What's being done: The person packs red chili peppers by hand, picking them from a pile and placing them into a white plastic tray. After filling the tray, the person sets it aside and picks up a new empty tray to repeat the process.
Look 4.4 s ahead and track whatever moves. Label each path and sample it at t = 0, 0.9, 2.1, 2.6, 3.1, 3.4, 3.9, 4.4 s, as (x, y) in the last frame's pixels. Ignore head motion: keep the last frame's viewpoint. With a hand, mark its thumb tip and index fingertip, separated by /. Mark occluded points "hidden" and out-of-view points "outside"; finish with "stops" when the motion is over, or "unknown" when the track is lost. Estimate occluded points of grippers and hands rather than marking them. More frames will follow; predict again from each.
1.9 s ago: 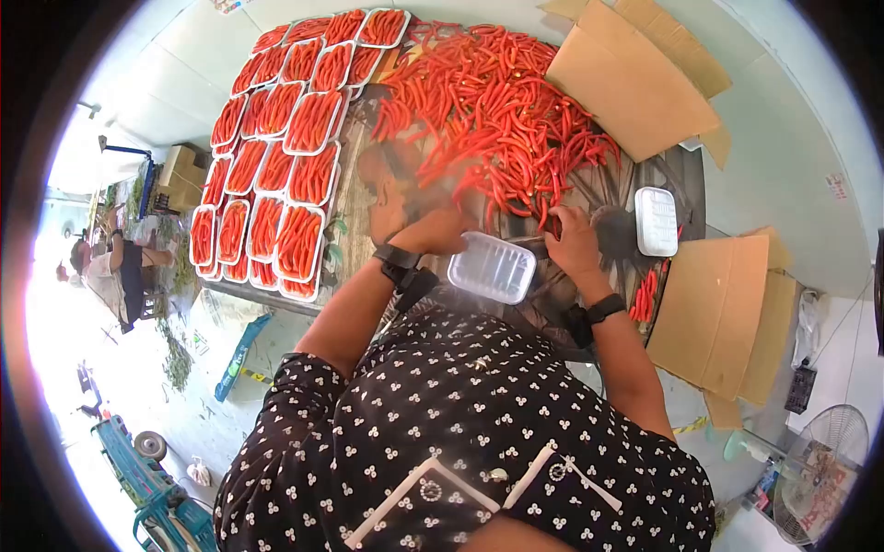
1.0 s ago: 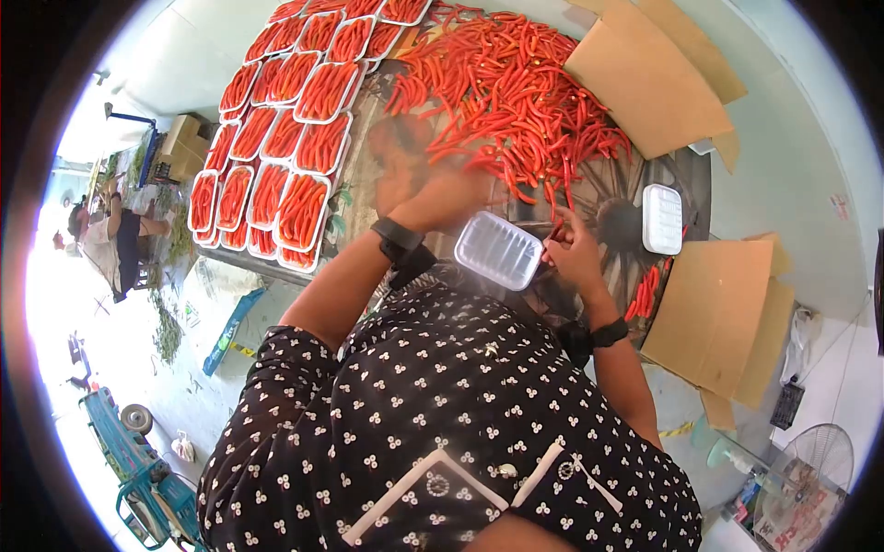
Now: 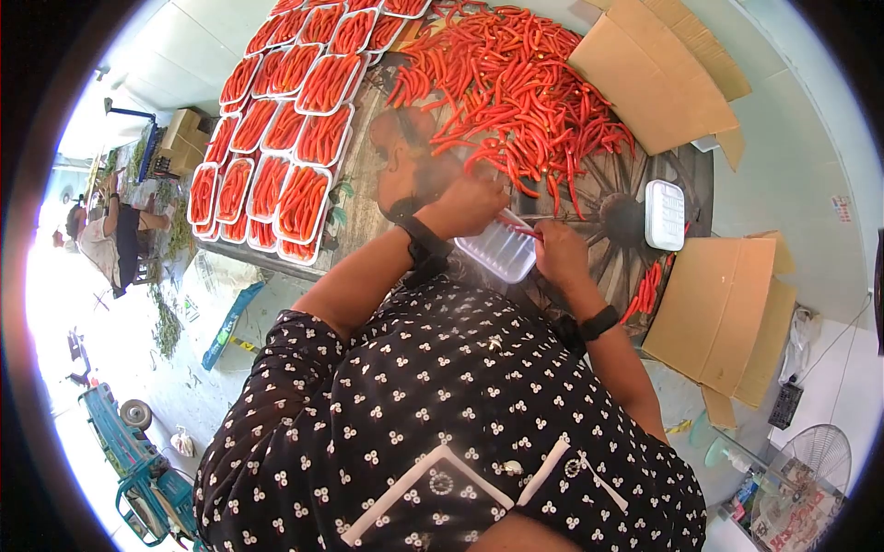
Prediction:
white plastic tray: (499, 246) (501, 229) (507, 223) stops
red chili pepper: (522, 230) (512, 209) (518, 207) (515, 204) (524, 206) stops
red chili pepper: hidden hidden hidden (572, 186) (572, 186) (574, 194) (569, 211) (535, 211)
red chili pepper: hidden hidden hidden hidden hidden hidden (461, 159) (486, 158)
left hand: (487, 211)/(494, 205) (488, 197)/(496, 187) (496, 201)/(498, 190) (499, 201)/(501, 187) (474, 163)/(478, 142) (474, 167)/(473, 152) (447, 172)/(444, 158) (484, 186)/(487, 165)
right hand: (539, 243)/(538, 235) (530, 222)/(532, 211) (529, 220)/(538, 207) (529, 213)/(536, 200) (572, 194)/(581, 186) (575, 204)/(584, 195) (576, 207)/(576, 192) (541, 215)/(542, 204)

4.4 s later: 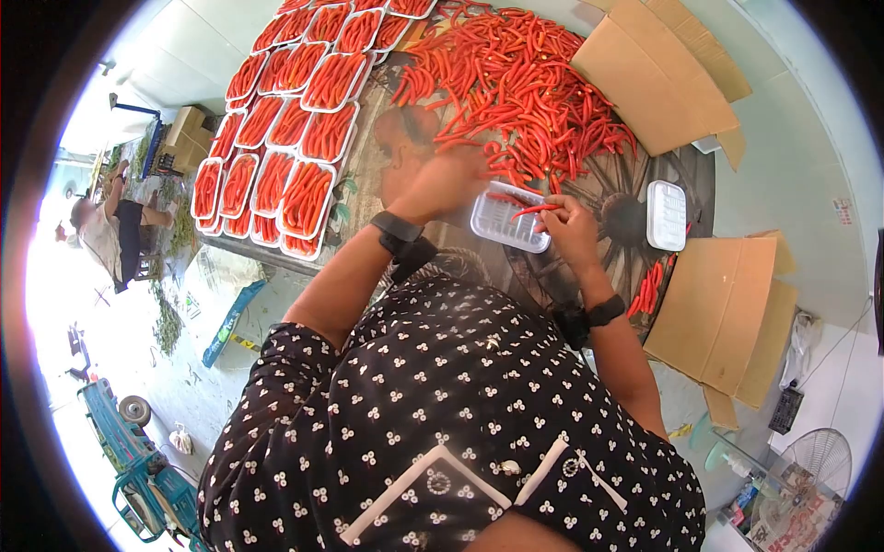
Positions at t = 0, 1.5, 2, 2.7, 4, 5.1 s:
left hand: (487, 183)/(491, 163) (515, 209)/(512, 203) (467, 174)/(468, 159) (496, 180)/(495, 167) (500, 214)/(498, 203) (486, 199)/(491, 190)
right hand: (543, 213)/(545, 202) (547, 223)/(553, 215) (549, 221)/(556, 211) (538, 215)/(542, 206) (524, 226)/(530, 219) (515, 225)/(522, 219)

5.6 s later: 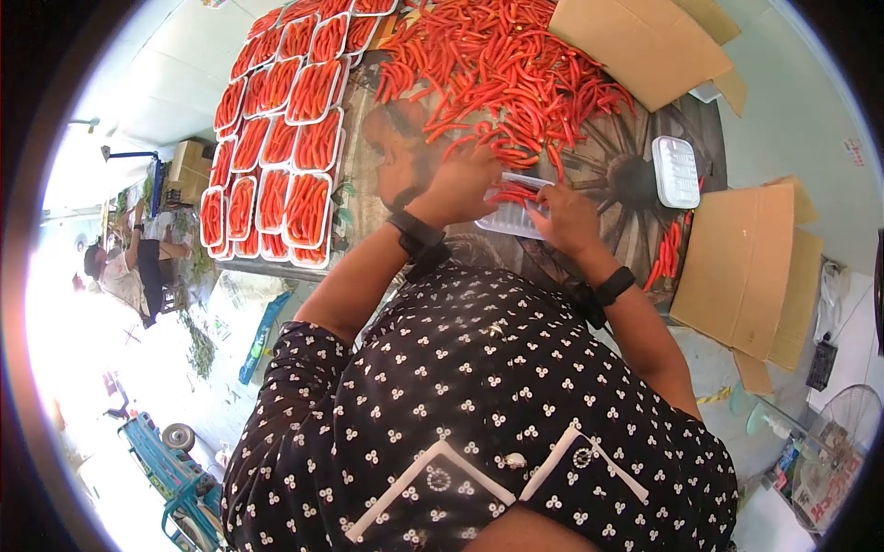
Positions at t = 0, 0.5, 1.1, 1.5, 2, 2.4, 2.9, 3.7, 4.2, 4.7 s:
red chili pepper: (555, 163) (555, 163) (554, 160) (576, 173) (564, 203) (548, 198) (513, 187) (525, 196) (510, 193) (510, 189)
left hand: (493, 200)/(494, 181) (495, 195)/(498, 178) (494, 188)/(489, 172) (493, 187)/(490, 180) (491, 189)/(491, 186) (479, 180)/(476, 175) (499, 193)/(503, 180) (502, 195)/(503, 193) (489, 193)/(487, 184) (492, 188)/(488, 182)
right hand: (533, 211)/(543, 201) (527, 206)/(536, 197) (556, 174)/(566, 168) (583, 184)/(585, 176) (557, 188)/(555, 181) (549, 202)/(546, 188) (520, 187)/(512, 175) (543, 202)/(543, 192) (537, 206)/(538, 198) (524, 204)/(529, 198)

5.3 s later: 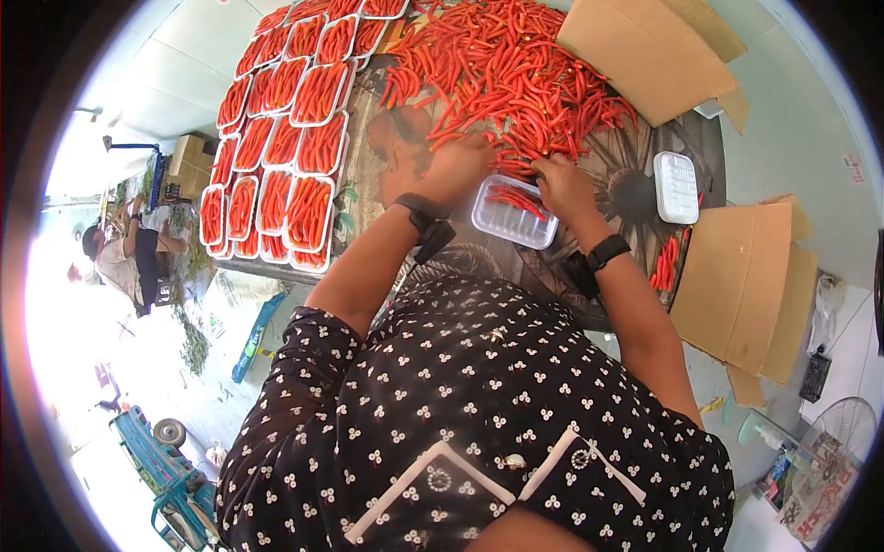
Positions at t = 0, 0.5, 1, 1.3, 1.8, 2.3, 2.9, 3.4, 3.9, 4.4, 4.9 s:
red chili pepper: hidden (552, 172) (531, 214) (530, 213) (528, 212) (528, 210) hidden hidden hidden hidden hidden
left hand: (489, 168)/(489, 161) (476, 165)/(475, 156) (510, 208)/(510, 200) (512, 217)/(510, 210) (512, 214)/(511, 209) (512, 211)/(506, 207) (517, 208)/(531, 205) (518, 205)/(524, 201) (494, 163)/(496, 158) (498, 163)/(492, 154) (504, 204)/(510, 193)
right hand: (541, 180)/(537, 169) (557, 181)/(559, 172) (544, 223)/(541, 217) (541, 222)/(545, 226) (536, 231)/(541, 222) (539, 223)/(546, 218) (545, 219)/(550, 212) (544, 216)/(552, 209) (553, 212)/(558, 209) (542, 203)/(545, 198) (519, 217)/(522, 202)

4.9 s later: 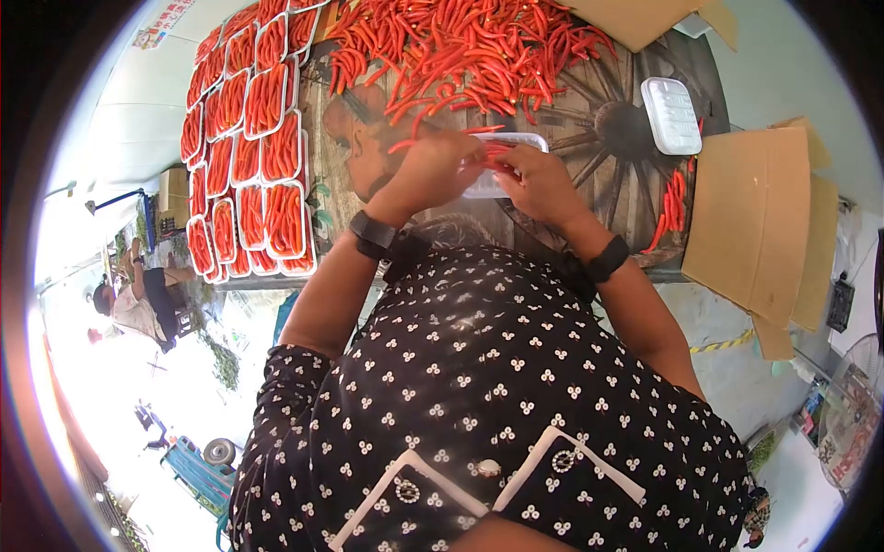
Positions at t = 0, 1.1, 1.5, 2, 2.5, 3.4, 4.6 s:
left hand: (476, 166)/(480, 153) (495, 168)/(492, 163) (479, 176)/(472, 168) (476, 170)/(466, 166) (422, 119)/(415, 104) (519, 171)/(532, 169) (490, 168)/(480, 158)
right hand: (494, 178)/(494, 160) (516, 173)/(518, 163) (519, 175)/(520, 168) (518, 170)/(520, 165) (533, 158)/(536, 156) (527, 176)/(527, 170) (566, 233)/(563, 211)

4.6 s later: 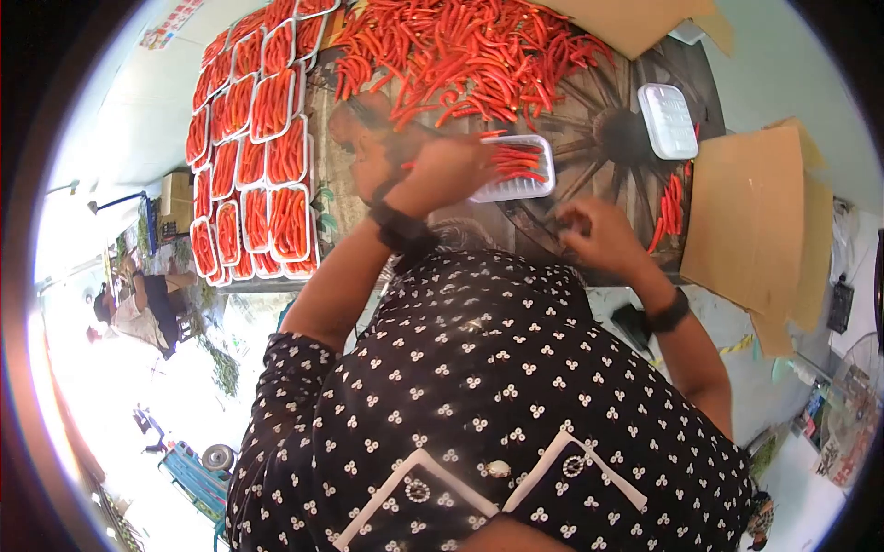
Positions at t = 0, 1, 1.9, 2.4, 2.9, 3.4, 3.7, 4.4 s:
red chili pepper: hidden hidden hidden hidden hidden hidden (544, 95) (512, 168)
left hand: (492, 173)/(482, 164) (475, 230)/(470, 221) (465, 265)/(472, 247) (473, 326)/(468, 320) (437, 185)/(433, 177) (427, 155)/(427, 148) (438, 145)/(433, 137) (480, 167)/(478, 158)
right hand: (567, 236)/(563, 214) (527, 387)/(537, 392) (582, 317)/(596, 298) (540, 328)/(543, 306) (575, 226)/(573, 214) (569, 141)/(569, 129) (543, 103)/(547, 87) (536, 178)/(537, 165)

